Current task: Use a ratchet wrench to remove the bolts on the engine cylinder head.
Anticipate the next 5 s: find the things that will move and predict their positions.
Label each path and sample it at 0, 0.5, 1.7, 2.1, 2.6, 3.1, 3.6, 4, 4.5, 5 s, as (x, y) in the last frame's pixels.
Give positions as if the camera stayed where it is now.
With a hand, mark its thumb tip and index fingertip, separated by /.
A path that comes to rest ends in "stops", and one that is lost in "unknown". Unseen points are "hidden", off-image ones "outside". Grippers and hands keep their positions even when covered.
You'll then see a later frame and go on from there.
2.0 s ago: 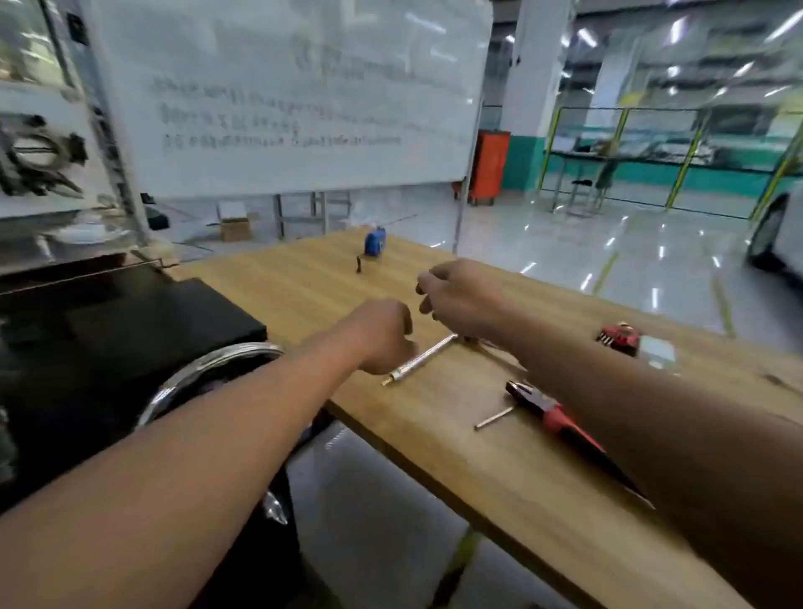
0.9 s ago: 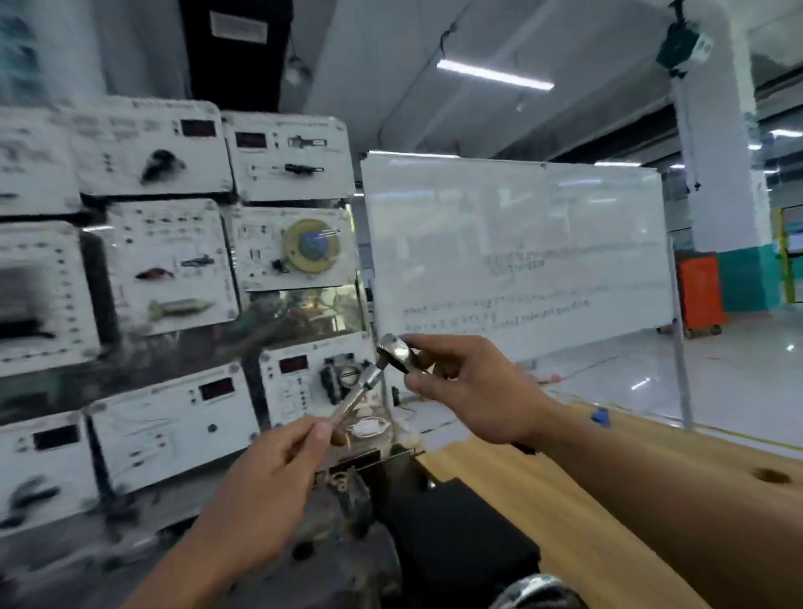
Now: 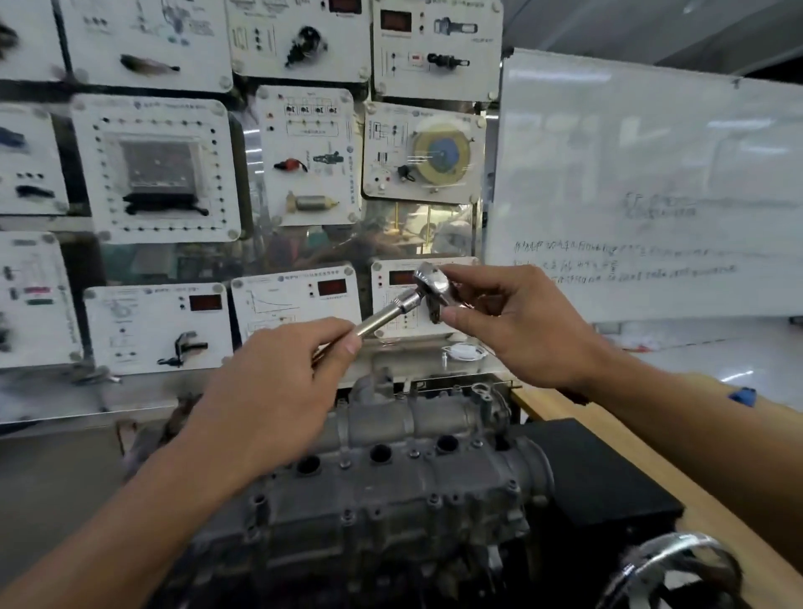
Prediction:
chrome ratchet wrench with extension bar: (430, 281) (371, 277) (354, 304) (371, 316) (364, 308) (350, 308) (382, 308) (391, 320) (358, 319) (464, 292)
left hand: (358, 330)/(366, 347) (385, 298)/(385, 327) (343, 287)/(330, 327) (365, 289)/(367, 332) (350, 290)/(359, 336) (338, 291)/(340, 331) (377, 291)/(395, 324) (404, 317)/(378, 346) (374, 306)/(359, 337) (451, 269)/(439, 302)
right hand: (441, 308)/(425, 259) (392, 305)/(363, 263) (417, 307)/(437, 304) (392, 363)/(433, 361) (446, 295)/(439, 297) (425, 289)/(431, 302) (410, 317)/(420, 317) (405, 302)/(398, 298) (432, 283)/(429, 293) (532, 286)/(563, 288)

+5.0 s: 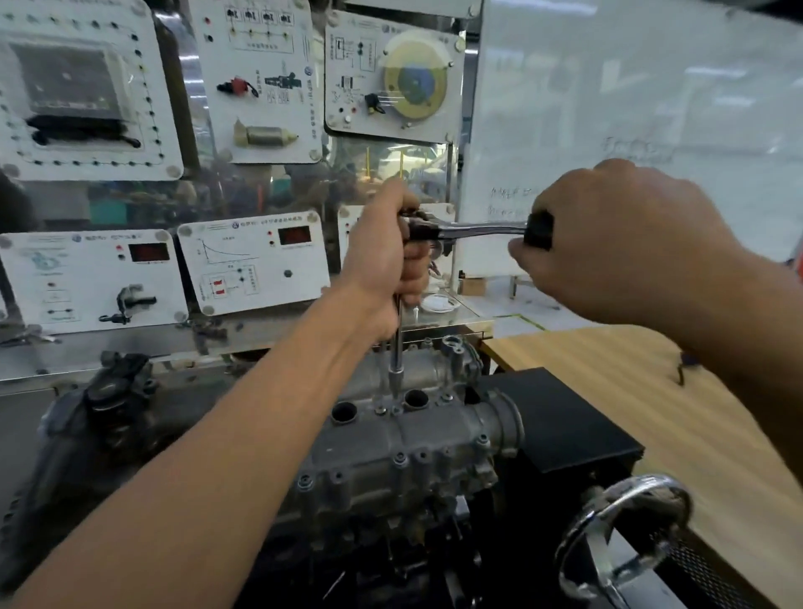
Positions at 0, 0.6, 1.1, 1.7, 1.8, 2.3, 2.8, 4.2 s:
chrome ratchet wrench with extension bar: (433, 231) (490, 245) (505, 257) (484, 234) (482, 238) (483, 239) (483, 237) (405, 237)
left hand: (419, 205)/(404, 243) (476, 228)/(461, 258) (485, 233)/(486, 260) (463, 217)/(499, 250) (460, 218)/(497, 253) (469, 224)/(484, 249) (468, 217)/(478, 250) (389, 214)/(379, 253)
right hand: (512, 225)/(547, 228) (588, 254)/(616, 266) (559, 311)/(580, 308) (587, 197)/(590, 210) (580, 203)/(585, 216) (534, 247)/(564, 239) (539, 252)/(562, 248) (481, 239)/(517, 245)

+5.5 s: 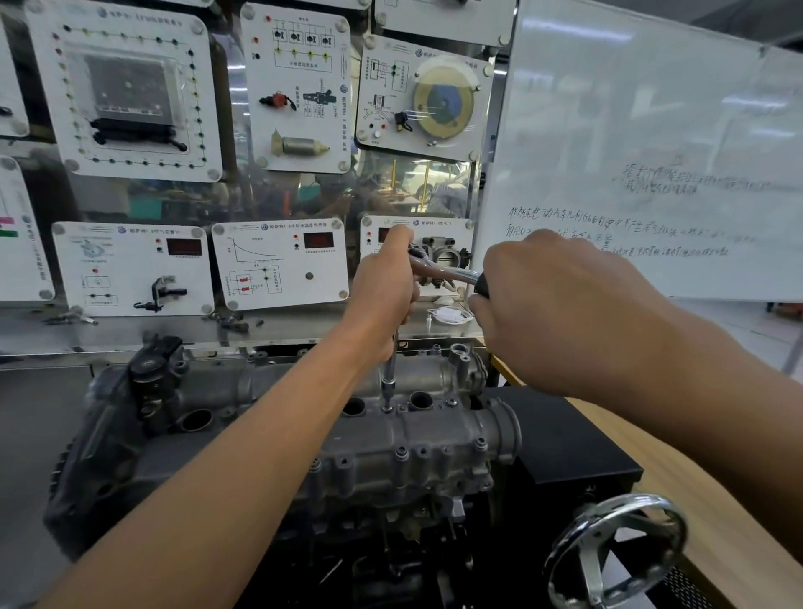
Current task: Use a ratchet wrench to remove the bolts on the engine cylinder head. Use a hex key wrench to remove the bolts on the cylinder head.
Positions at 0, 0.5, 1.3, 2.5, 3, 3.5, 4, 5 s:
chrome ratchet wrench with extension bar: (427, 266) (409, 267) (427, 278) (433, 262) (463, 280) (444, 261) outside outside
left hand: (412, 234)/(436, 271) (393, 240)/(400, 285) (427, 247)/(406, 274) (428, 237)/(421, 276) (456, 256)/(441, 301) (432, 245)/(429, 287) outside outside
right hand: (486, 293)/(507, 303) (480, 258)/(501, 268) (518, 247)/(507, 255) (492, 257)/(501, 248) (492, 257)/(491, 249) (500, 248)/(495, 228) outside outside

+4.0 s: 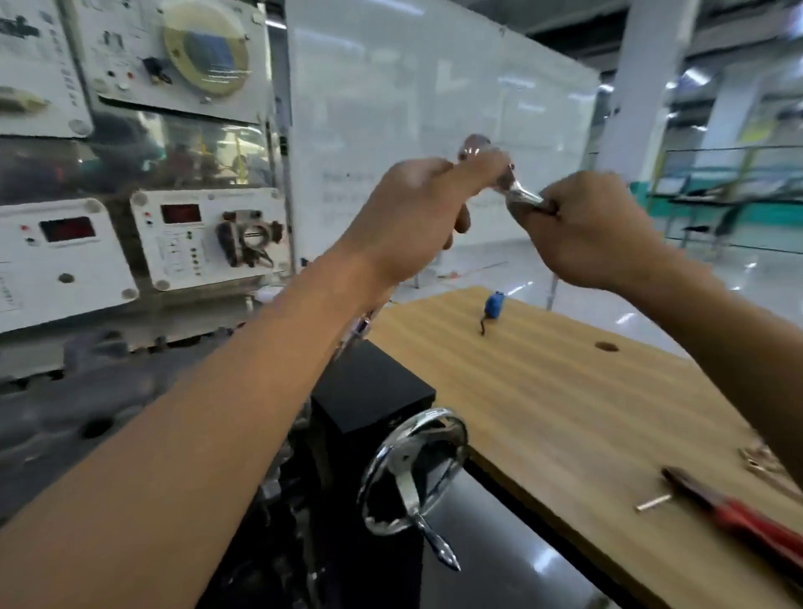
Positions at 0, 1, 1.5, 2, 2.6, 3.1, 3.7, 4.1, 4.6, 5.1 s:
chrome ratchet wrench with extension bar: (498, 178) (595, 410) (582, 415) (582, 415) hidden hidden hidden hidden hidden hidden
silver L-shaped hex key: (656, 501) (656, 501) (595, 464) (535, 428) (140, 378) outside outside outside outside outside
left hand: (495, 150)/(483, 206) (560, 427)/(556, 417) (702, 541)/(677, 497) (473, 409)/(470, 401) (70, 329)/(107, 310) outside outside outside outside outside
right hand: (512, 200)/(556, 239) (681, 464)/(699, 460) (607, 449)/(630, 441) (507, 397)/(507, 404) (91, 339)/(126, 347) outside outside outside outside outside

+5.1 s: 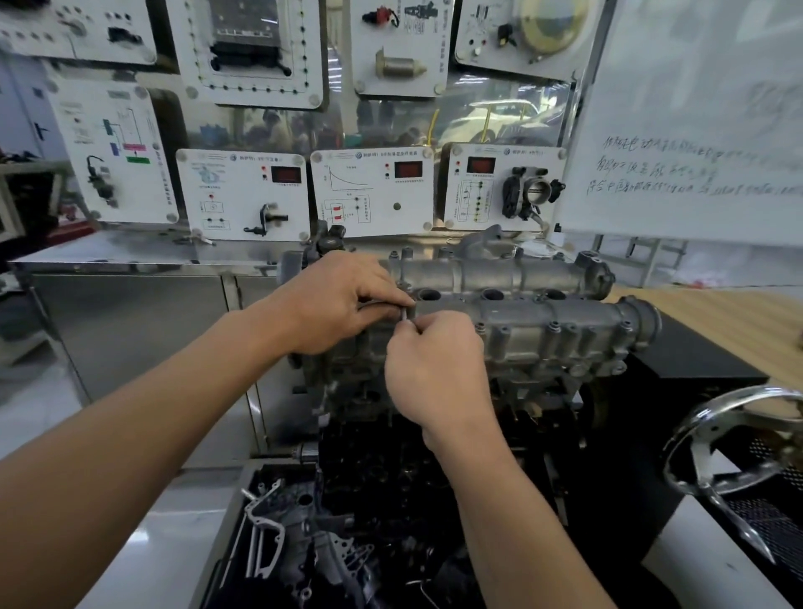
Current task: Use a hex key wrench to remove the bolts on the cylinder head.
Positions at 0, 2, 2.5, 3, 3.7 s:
silver L-shaped hex key: (405, 315) (392, 321) (392, 318) (416, 329) (403, 289)
left hand: (397, 312)/(415, 300) (409, 320)/(395, 321) (410, 303)/(430, 301) (420, 309)/(432, 309) (416, 302)/(408, 310)

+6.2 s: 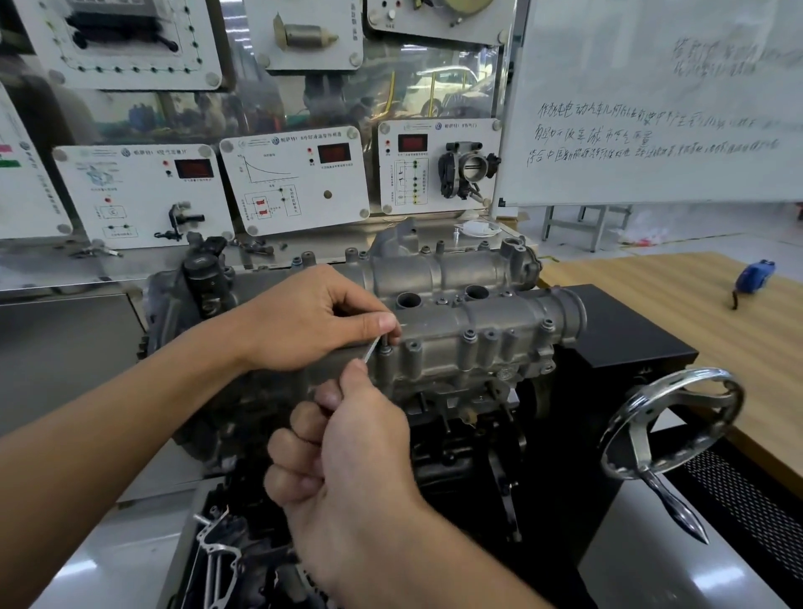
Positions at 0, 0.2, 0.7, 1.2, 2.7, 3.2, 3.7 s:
silver L-shaped hex key: (370, 352) (413, 351) (368, 300) (373, 277) (449, 330) (456, 326) (474, 336)
left hand: (396, 321)/(406, 334) (399, 326)/(408, 327) (400, 326)/(402, 282) (376, 260)/(383, 242) (466, 319)/(485, 313) (473, 328)/(490, 318) (466, 323)/(490, 313)
right hand: (351, 349)/(337, 407) (416, 340)/(447, 392) (345, 277)/(333, 275) (353, 247)/(347, 246) unknown

